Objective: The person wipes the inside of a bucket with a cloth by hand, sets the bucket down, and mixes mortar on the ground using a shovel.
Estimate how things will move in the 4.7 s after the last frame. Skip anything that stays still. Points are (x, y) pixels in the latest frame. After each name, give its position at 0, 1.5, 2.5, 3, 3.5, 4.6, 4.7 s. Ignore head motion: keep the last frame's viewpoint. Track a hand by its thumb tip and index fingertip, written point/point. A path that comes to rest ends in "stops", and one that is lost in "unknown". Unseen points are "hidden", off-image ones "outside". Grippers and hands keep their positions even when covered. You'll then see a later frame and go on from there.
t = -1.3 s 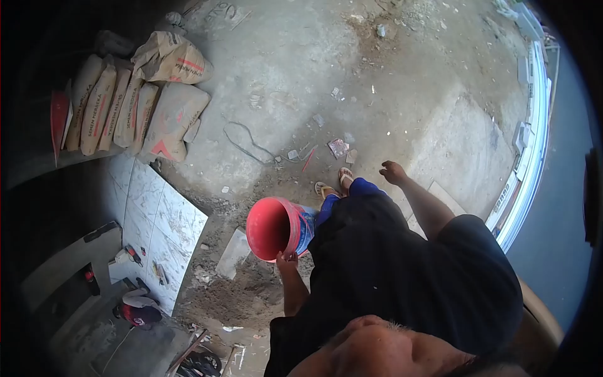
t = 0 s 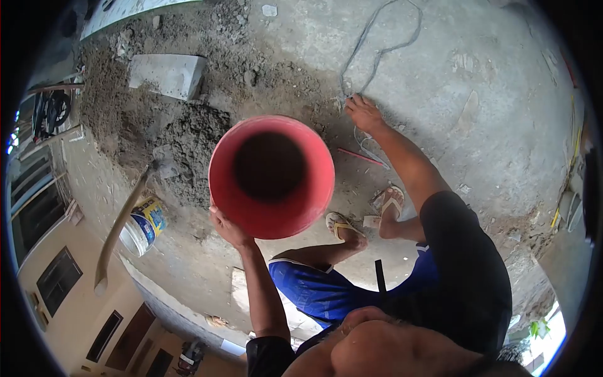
red paint bucket with blue label: (271, 177) (354, 185) (351, 185) (353, 184) hidden (350, 184) (350, 183)
small gray scraping scrap: (350, 99) hidden (363, 117) hidden hidden hidden hidden
left hand: (213, 209)/(218, 194) (292, 172)/(274, 159) (299, 161)/(301, 148) (299, 160)/(303, 147) unknown
right hand: (354, 116)/(349, 109) (353, 131)/(355, 129) (355, 122)/(362, 120) (348, 164)/(348, 159) (344, 161)/(345, 153) (343, 151)/(343, 149) (331, 136)/(328, 132)

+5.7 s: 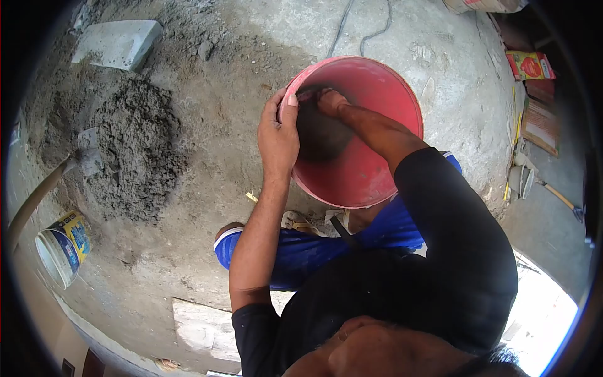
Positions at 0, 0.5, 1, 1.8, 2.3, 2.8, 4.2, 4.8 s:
right hand: (322, 106)/(323, 101) (308, 112)/(308, 110) (332, 112)/(335, 113) (315, 155)/(317, 154) (327, 146)/(328, 143) (319, 101)/(320, 103) (332, 119)/(335, 121) (335, 108)/(334, 110)

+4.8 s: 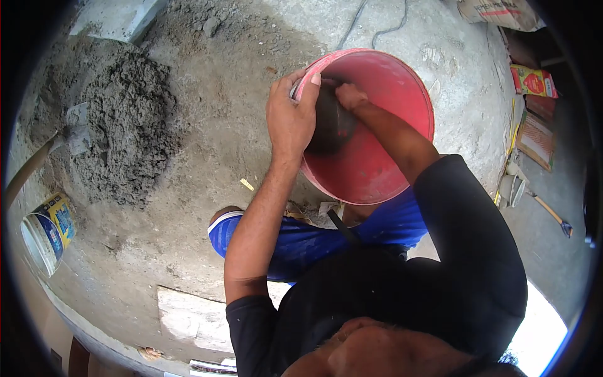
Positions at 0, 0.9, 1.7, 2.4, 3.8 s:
right hand: (341, 99)/(339, 101) (336, 121)/(335, 120) (335, 134)/(334, 134) (328, 87)/(329, 88) (317, 98)/(314, 97)

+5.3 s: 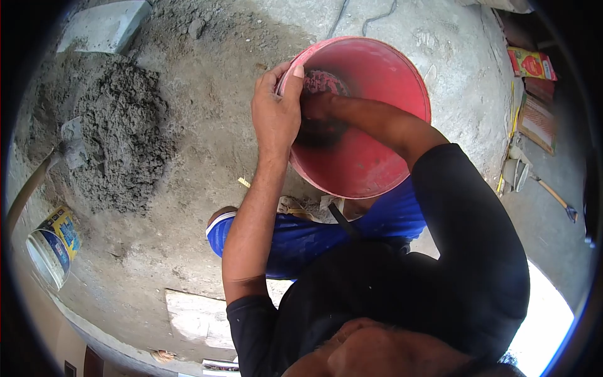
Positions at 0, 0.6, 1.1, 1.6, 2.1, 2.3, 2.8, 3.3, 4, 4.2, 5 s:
red paint bucket with blue label: (355, 118) (353, 116) (352, 115) (354, 117) (364, 120) (365, 119) (362, 118) (385, 143) hidden hidden hidden
small gray scraping scrap: hidden hidden hidden (335, 117) (344, 100) (344, 110) (439, 109) hidden hidden hidden hidden
left hand: (296, 70)/(289, 68) (295, 70)/(284, 67) (296, 69)/(286, 66) (295, 68)/(288, 65) (295, 66)/(288, 64) (293, 68)/(285, 66) (292, 71)/(284, 72) (293, 97)/(280, 111) unknown
right hand: (326, 120)/(317, 120) (319, 117)/(312, 113) (338, 112)/(337, 111) (345, 120)/(341, 113) (354, 107)/(348, 102) (357, 113)/(352, 110) (439, 116)/(438, 105) (446, 137)/(432, 117) unknown

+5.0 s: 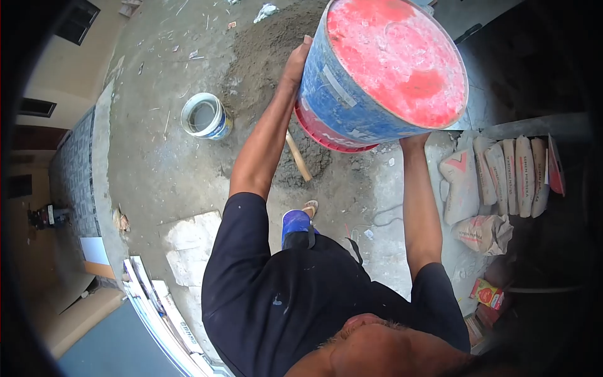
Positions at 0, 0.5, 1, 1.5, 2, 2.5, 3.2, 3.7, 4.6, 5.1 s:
red paint bucket with blue label: (377, 77) (365, 70) (336, 72) (365, 112) (407, 230) (386, 273) (359, 240) (362, 229) stops
small gray scraping scrap: hidden hidden hidden hidden hidden hidden hidden hidden (375, 280) (353, 214)
left hand: (305, 36)/(324, 43) (275, 39)/(290, 33) (269, 38)/(287, 34) (334, 107)/(349, 107) (337, 211)/(331, 213) (356, 263)/(350, 252) (343, 237)/(343, 227) (348, 228)/(350, 221) (350, 221)/(350, 215) (360, 219)/(363, 211)
right hand: (429, 105)/(419, 91) (429, 85)/(431, 72) (426, 51)/(399, 36) (406, 145)/(411, 100) (422, 257)/(423, 251) (382, 300)/(384, 296) (344, 272)/(341, 270) (357, 291)/(356, 293) (373, 281)/(376, 282) (353, 217)/(355, 214)

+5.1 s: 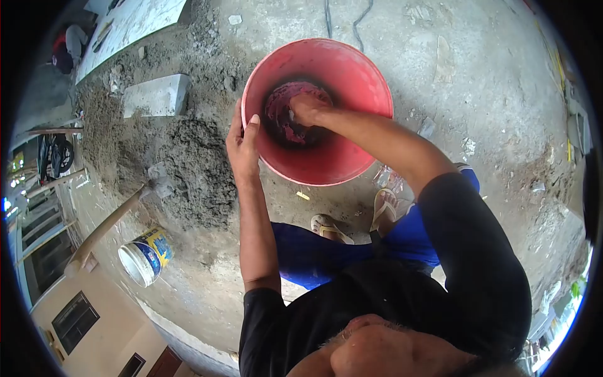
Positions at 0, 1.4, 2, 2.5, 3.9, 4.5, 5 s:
small gray scraping scrap: (293, 115) hidden (298, 129) (292, 118) hidden hidden (325, 82)
left hand: (257, 117)/(244, 100) (264, 121)/(250, 96) (259, 117)/(247, 94) (266, 117)/(251, 94) stops
right hand: (300, 118)/(298, 110) (283, 96)/(279, 91) (300, 127)/(292, 122) (294, 118)/(287, 114) (295, 90)/(291, 88) (294, 120)/(288, 115) (321, 87)/(326, 90)

